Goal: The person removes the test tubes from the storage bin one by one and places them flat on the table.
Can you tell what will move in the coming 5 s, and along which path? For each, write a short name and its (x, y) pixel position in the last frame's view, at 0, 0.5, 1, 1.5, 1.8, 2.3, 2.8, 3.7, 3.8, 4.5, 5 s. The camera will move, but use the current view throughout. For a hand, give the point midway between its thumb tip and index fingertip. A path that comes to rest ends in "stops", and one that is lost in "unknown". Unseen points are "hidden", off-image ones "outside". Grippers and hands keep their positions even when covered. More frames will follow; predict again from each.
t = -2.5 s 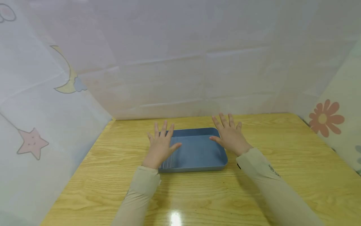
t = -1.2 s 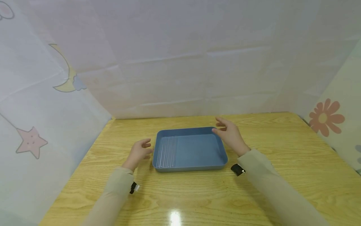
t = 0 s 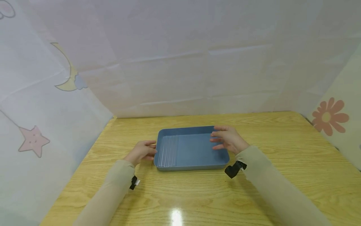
right hand: (217, 130) (214, 132) (210, 133) (205, 134) (202, 134) (198, 134) (193, 134) (185, 138) (185, 139) (183, 142) (179, 145)

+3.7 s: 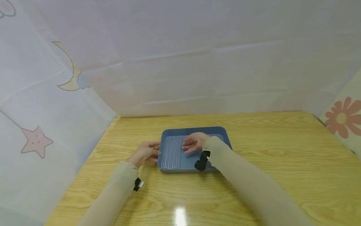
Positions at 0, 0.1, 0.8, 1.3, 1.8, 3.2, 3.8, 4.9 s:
clear test tube: (179, 153) (179, 153) (179, 153) (179, 153) (178, 151) (186, 147) (189, 146) (198, 145)
right hand: (189, 139) (189, 140) (187, 143) (182, 146) (180, 147) (189, 140) (191, 138) (200, 134)

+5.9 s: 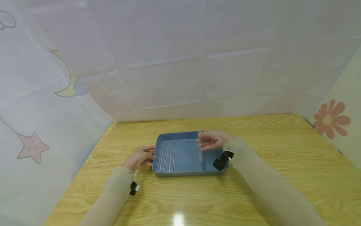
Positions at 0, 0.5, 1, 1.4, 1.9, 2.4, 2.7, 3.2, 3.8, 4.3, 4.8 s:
clear test tube: (201, 146) (205, 146) (209, 146) (213, 146) (218, 145) (223, 146) (227, 145) (231, 145) (236, 146) (238, 148) (238, 151)
right hand: (203, 135) (207, 134) (212, 135) (216, 134) (218, 135) (224, 134) (227, 134) (233, 134) (237, 135) (241, 138) (240, 141)

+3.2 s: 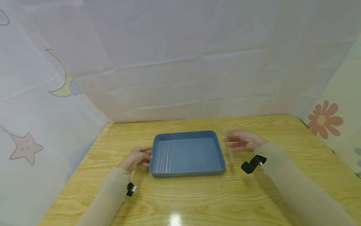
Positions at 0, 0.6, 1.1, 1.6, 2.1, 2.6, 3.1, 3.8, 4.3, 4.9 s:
clear test tube: (228, 145) (233, 146) (235, 148) (235, 151) (235, 152) (234, 153) (234, 154) stops
right hand: (229, 134) (234, 136) (237, 138) (237, 141) (237, 143) (236, 144) (234, 146) (234, 149) (237, 148) (237, 143)

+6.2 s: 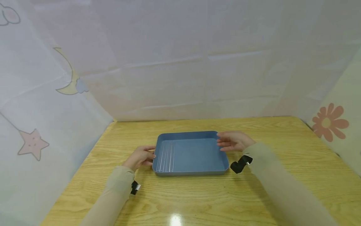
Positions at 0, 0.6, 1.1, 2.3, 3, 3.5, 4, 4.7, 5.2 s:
right hand: (221, 135) (214, 135) (208, 135) (195, 137) (189, 140) (185, 142) (183, 146) (178, 147) (174, 149)

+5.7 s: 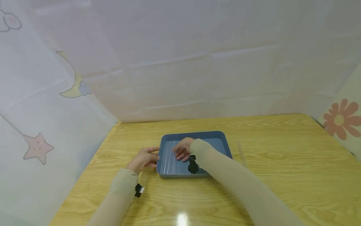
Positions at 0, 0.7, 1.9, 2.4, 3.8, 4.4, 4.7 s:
clear test tube: (174, 156) (181, 151) (191, 149) (197, 149) (206, 149) (210, 149) (212, 149)
right hand: (177, 152) (183, 145) (194, 140) (199, 138) (208, 137) (212, 136) (214, 137)

